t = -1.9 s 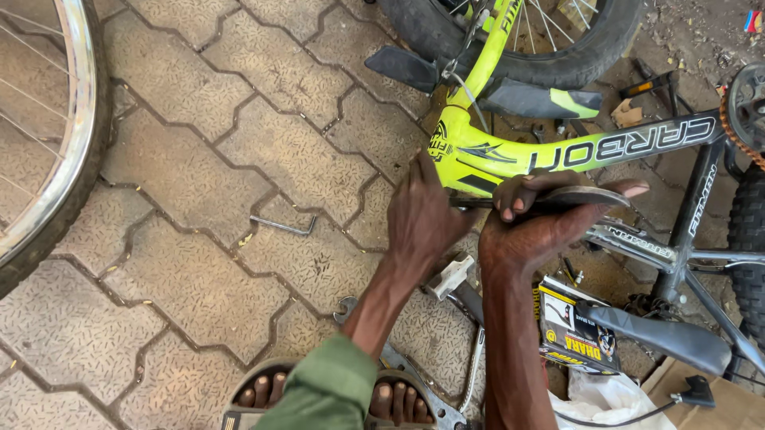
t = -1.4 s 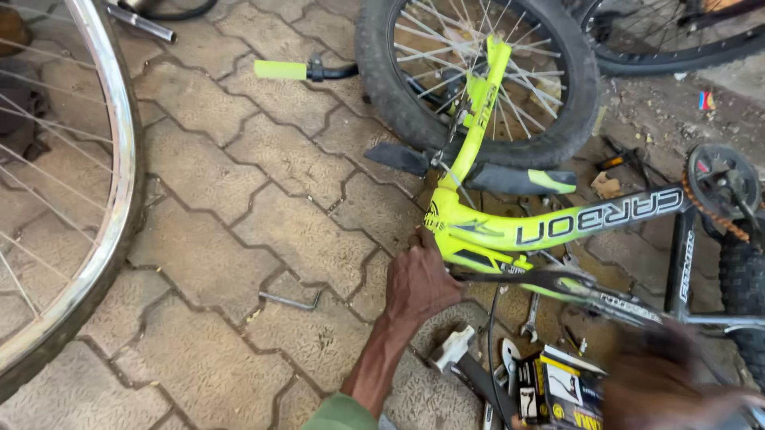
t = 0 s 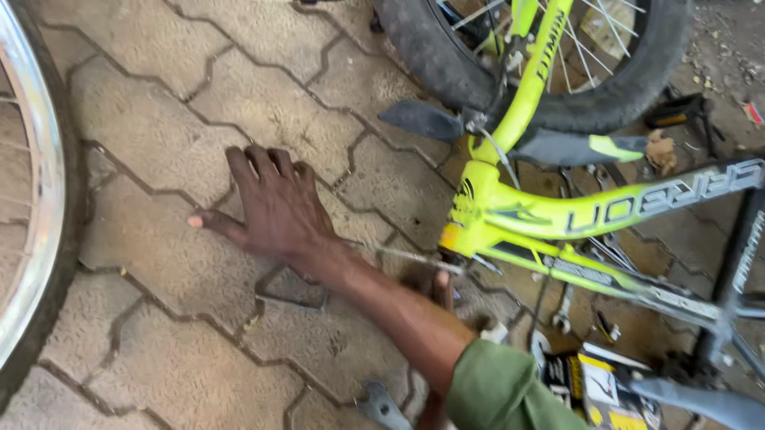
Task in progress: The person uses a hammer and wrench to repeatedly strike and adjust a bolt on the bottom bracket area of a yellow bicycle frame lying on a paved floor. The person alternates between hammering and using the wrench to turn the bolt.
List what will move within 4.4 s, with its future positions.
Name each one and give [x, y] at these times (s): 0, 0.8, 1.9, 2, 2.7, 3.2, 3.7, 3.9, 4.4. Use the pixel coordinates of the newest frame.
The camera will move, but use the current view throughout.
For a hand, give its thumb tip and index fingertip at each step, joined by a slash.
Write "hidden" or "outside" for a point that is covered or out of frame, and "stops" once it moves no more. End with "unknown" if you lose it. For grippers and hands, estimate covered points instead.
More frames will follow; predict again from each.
large black double-ended spanner: [347, 245] [550, 280] [568, 282] [574, 297] [575, 284] [361, 198] [339, 239] [342, 240] [301, 278]
left hand: [492, 324]/[460, 280] [475, 306]/[422, 262] [481, 295]/[436, 261] [503, 303]/[432, 259] [497, 274]/[459, 217] [458, 249]/[445, 231] [429, 239]/[426, 223] [422, 244]/[413, 226] [429, 261]/[410, 250]
right hand: [203, 218]/[238, 150] [549, 277]/[549, 259] [589, 274]/[573, 271] [586, 277]/[573, 272] outside/[703, 295] [289, 168]/[293, 193] [219, 180]/[256, 149] [218, 197]/[253, 158] [303, 303]/[286, 292]

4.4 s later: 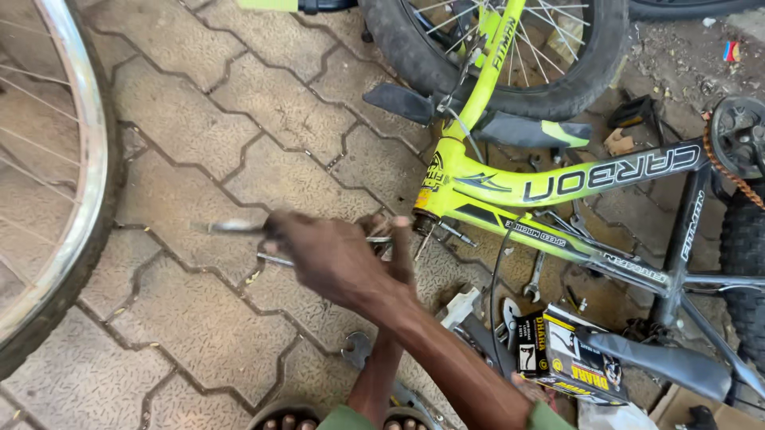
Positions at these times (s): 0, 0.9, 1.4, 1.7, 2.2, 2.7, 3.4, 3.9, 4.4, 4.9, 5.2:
large black double-ended spanner: [299, 232] [542, 241] [523, 242] [529, 241] [519, 238] [516, 232] [495, 205] [490, 206] [446, 187] [422, 150] [425, 140]
left hand: [409, 226]/[395, 222] [454, 250]/[408, 203] [453, 249]/[409, 203] [457, 247]/[410, 203] [454, 239]/[412, 207] [472, 233]/[419, 192] [454, 225]/[432, 202] [449, 220]/[416, 186] [445, 203]/[424, 185] [455, 207]/[435, 199] [453, 199]/[439, 169]
right hand: [299, 241]/[285, 235] [602, 206]/[565, 235] [580, 216]/[540, 238] [585, 215]/[547, 234] [569, 212]/[533, 232] [525, 194]/[509, 220] [654, 204]/[537, 190] [595, 173]/[510, 188] [524, 123]/[465, 138] [360, 126]/[391, 157] [375, 118]/[395, 155]

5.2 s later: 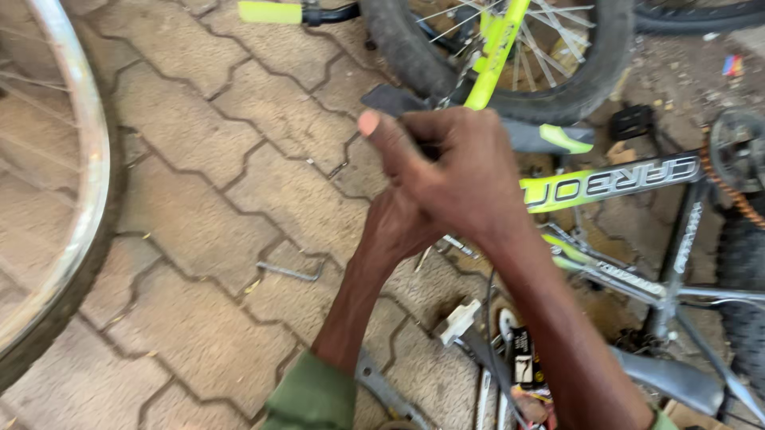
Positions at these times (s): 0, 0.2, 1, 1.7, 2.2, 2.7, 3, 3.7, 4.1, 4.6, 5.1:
large black double-ended spanner: [428, 155] [431, 187] [397, 177] [332, 177] [323, 189] [338, 205] [346, 169] [524, 351] [494, 330] [512, 339] [504, 289]
steel-headed hammer with black-wrapped wooden handle: [484, 354] [484, 354] [484, 354] hidden hidden hidden hidden [447, 334] [418, 298] [398, 302] [401, 289]
left hand: [454, 213]/[441, 182] [452, 210]/[430, 206] [431, 208]/[427, 200] [413, 197]/[407, 184] [394, 198]/[380, 177] [394, 219]/[388, 189] [457, 289]/[436, 255] [415, 285]/[399, 271] [421, 267]/[351, 265] [401, 274]/[386, 265] [411, 262]/[370, 234]
right hand: [379, 137]/[398, 172] [429, 135]/[408, 156] [628, 112]/[595, 109] [188, 135]/[235, 83] [172, 178]/[198, 114] [347, 216]/[325, 191] [360, 199]/[346, 167] [504, 354]/[504, 350] [480, 333]/[482, 315] [499, 332]/[500, 324] [492, 285]/[498, 266]

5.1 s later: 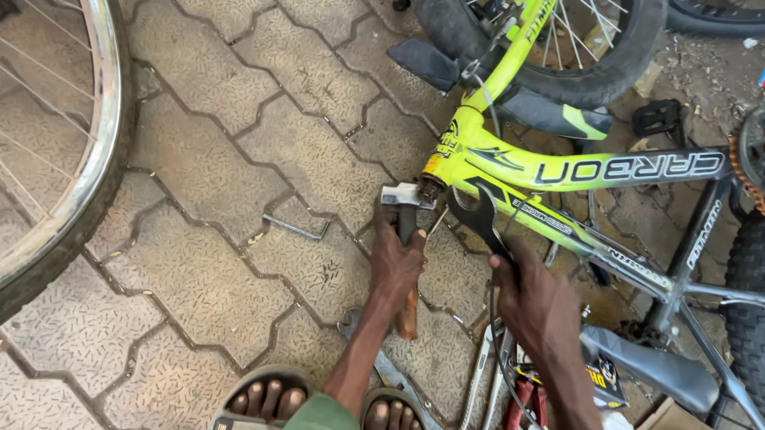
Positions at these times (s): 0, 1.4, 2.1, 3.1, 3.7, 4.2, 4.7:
large black double-ended spanner: [512, 265] [533, 201] [520, 212] [499, 234] [557, 204] [544, 193] [529, 210]
steel-headed hammer with black-wrapped wooden handle: [408, 251] [408, 255] [399, 256] [400, 252] [421, 259] [453, 354] [453, 354]
left hand: [417, 232]/[378, 200] [419, 238]/[390, 215] [412, 236]/[388, 206] [415, 221]/[376, 190] [415, 217]/[384, 184] [418, 258]/[405, 271] [434, 215]/[417, 184]
right hand: [500, 259]/[507, 242] [529, 215]/[522, 184] [510, 217]/[515, 193] [486, 222]/[490, 198] [624, 171]/[592, 179] [589, 162]/[561, 170] [585, 185]/[551, 191]

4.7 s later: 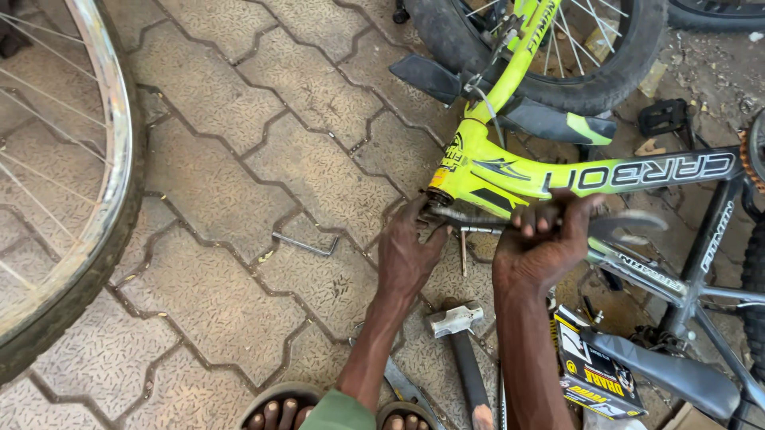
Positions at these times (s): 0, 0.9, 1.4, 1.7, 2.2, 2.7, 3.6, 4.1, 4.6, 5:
large black double-ended spanner: [540, 223] [540, 242] [534, 227] [531, 224] [539, 224] [526, 178] [427, 140] [340, 163] [366, 176] [381, 134]
left hand: [444, 229]/[426, 199] [460, 228]/[430, 195] [454, 220]/[436, 201] [455, 222]/[438, 203] [486, 215]/[446, 158] [478, 203]/[462, 184] [456, 181]/[436, 159] [442, 201]/[424, 178] [441, 191]/[415, 167] [437, 205]/[399, 169]
right hand: [596, 199]/[561, 205] [628, 238]/[574, 235] [598, 216]/[554, 214] [583, 207]/[545, 213] [539, 229]/[547, 208] [705, 173]/[592, 158] [337, 39]/[358, 83] [224, 107]/[272, 69] [334, 169]/[346, 159] [358, 140]/[352, 125]

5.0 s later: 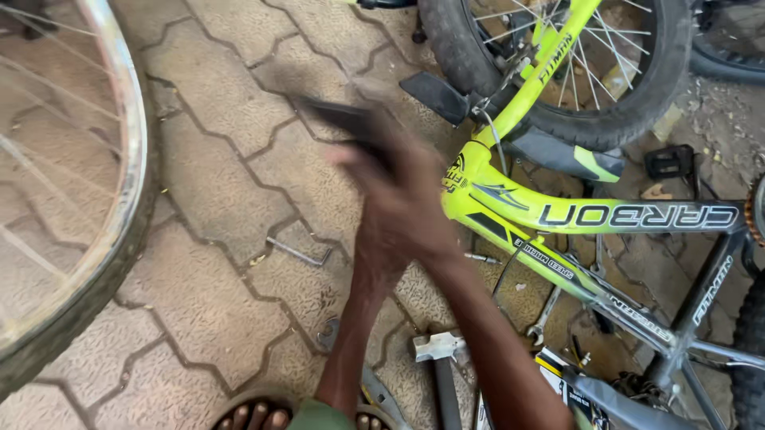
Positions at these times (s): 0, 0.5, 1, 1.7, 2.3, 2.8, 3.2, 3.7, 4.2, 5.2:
large black double-ended spanner: [382, 155] [551, 251] [539, 275] [535, 262] [527, 250] [530, 245] [529, 241] [521, 228] [512, 227] [394, 148]
left hand: [431, 230]/[398, 189] [455, 244]/[424, 200] [463, 255]/[420, 199] [462, 251]/[426, 204] [454, 245]/[428, 209] [465, 245]/[433, 197] [466, 234]/[434, 197] [469, 248]/[448, 182] [501, 194]/[491, 172] [411, 179]/[418, 167]
right hand: [357, 161]/[353, 146] [608, 227]/[559, 242] [593, 256]/[549, 251] [598, 245]/[554, 239] [569, 224]/[526, 240] [569, 234]/[535, 221] [687, 261]/[611, 238] [627, 204]/[589, 228] [616, 210]/[574, 229] [335, 68]/[343, 97]

